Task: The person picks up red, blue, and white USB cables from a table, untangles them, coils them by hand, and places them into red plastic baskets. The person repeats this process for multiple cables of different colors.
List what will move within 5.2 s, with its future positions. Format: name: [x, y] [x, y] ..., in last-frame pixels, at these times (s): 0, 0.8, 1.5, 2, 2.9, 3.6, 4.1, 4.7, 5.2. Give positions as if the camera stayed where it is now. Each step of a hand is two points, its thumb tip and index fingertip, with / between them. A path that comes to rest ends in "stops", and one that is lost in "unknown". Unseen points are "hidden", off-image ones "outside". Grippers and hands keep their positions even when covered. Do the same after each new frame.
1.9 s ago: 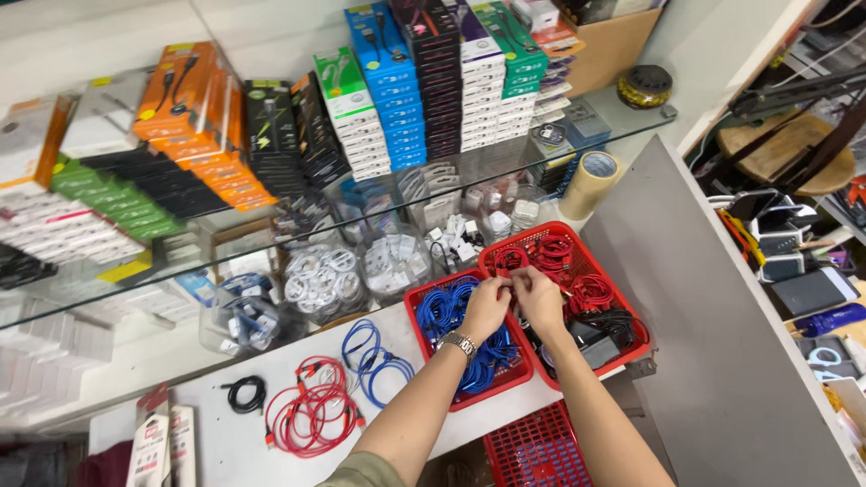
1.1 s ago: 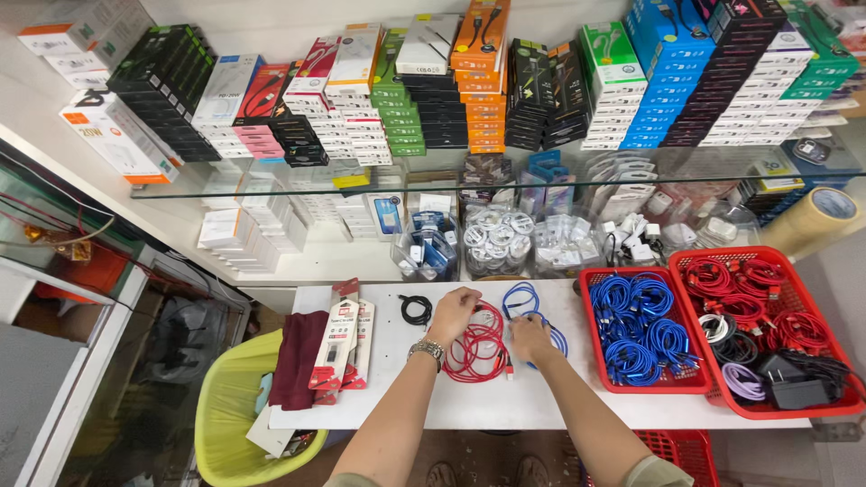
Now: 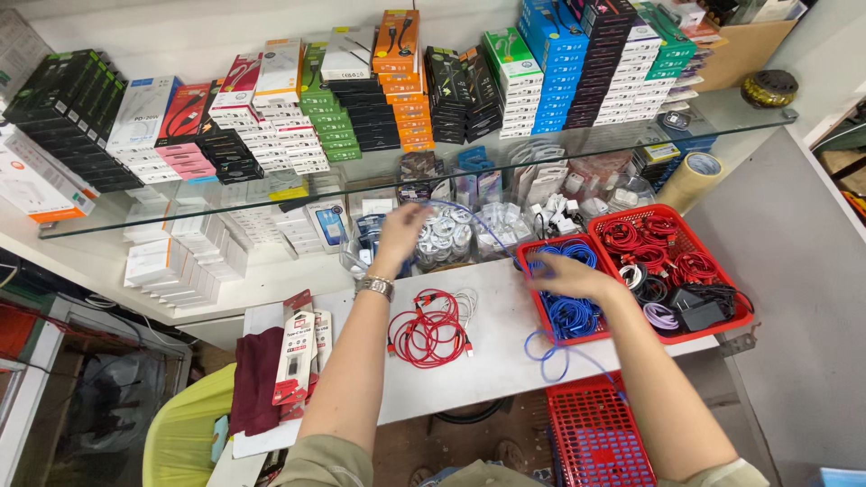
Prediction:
blue USB cable: [530, 291] [488, 275] [499, 273] [469, 246] [436, 258] [427, 210] [426, 266] [381, 213] [441, 213]
left hand: [429, 209]/[426, 209] [474, 215]/[470, 237] [483, 231]/[481, 250] [437, 189]/[452, 192] [389, 232]/[383, 246] [386, 237]/[391, 253] [439, 237]/[438, 254] [388, 195]/[385, 194] [437, 191]/[451, 198]
right hand: [529, 285]/[528, 259] [482, 275]/[476, 287] [498, 271]/[491, 281] [480, 262]/[469, 274] [481, 265]/[475, 262] [500, 269]/[468, 282] [452, 234]/[446, 247] [446, 280]/[437, 283] [452, 253]/[443, 257]

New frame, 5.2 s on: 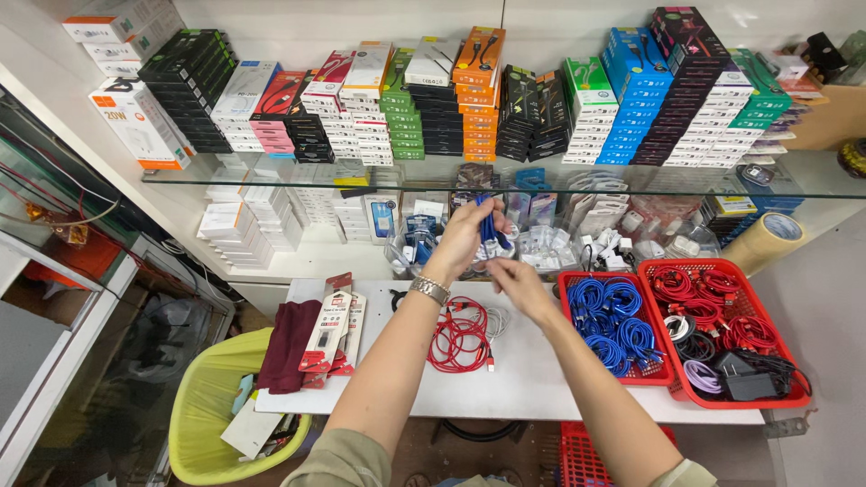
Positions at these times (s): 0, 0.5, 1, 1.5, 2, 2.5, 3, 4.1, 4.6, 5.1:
blue USB cable: [487, 227] [481, 275] [483, 238] [507, 277] [529, 282] [535, 294] [572, 293] [582, 297] stops
coiled black cable: [399, 300] [399, 300] [399, 300] [399, 300] [399, 300] [399, 300] [399, 300] [399, 300] [399, 304] [415, 289]
left hand: [488, 206]/[500, 215] [498, 258]/[490, 280] [501, 231]/[496, 240] [524, 253]/[528, 271] [536, 242]/[533, 275] [539, 254]/[534, 267] [572, 290]/[562, 282] [468, 304]/[471, 301] [393, 329]/[395, 327] [411, 295]/[408, 287]
right hand: [490, 268]/[480, 271] [536, 254]/[530, 250] [501, 268]/[501, 261] [521, 272]/[524, 251] [536, 273]/[533, 272] [544, 284]/[548, 285] [592, 297]/[593, 286] [498, 318]/[495, 308] [410, 323]/[408, 310] [427, 287]/[425, 281]

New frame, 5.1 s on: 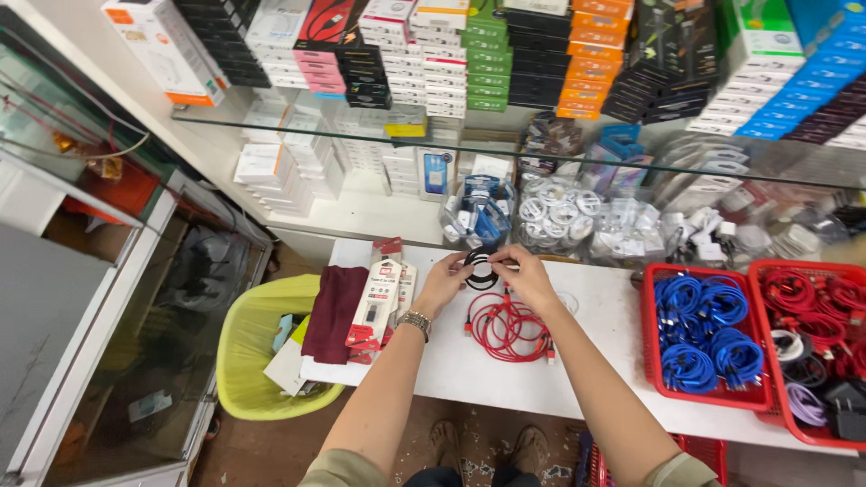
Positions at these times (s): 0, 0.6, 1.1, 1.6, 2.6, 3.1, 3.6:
coiled black cable: [480, 268] [659, 295] [804, 353] [814, 355] [801, 360] stops
tangled red USB cable: [509, 326] [509, 326] [509, 326] [509, 326] [509, 326] [510, 320] [533, 296]
left hand: [472, 269]/[467, 257] [657, 267]/[655, 260] [792, 354]/[781, 346] [799, 362]/[798, 357] [573, 266]/[576, 265] [487, 301]/[489, 301] [517, 278]/[525, 286]
right hand: [494, 266]/[492, 259] [670, 296]/[660, 288] outside [829, 355]/[828, 338] [601, 290]/[599, 278] [508, 325]/[514, 316] [566, 234]/[567, 235]

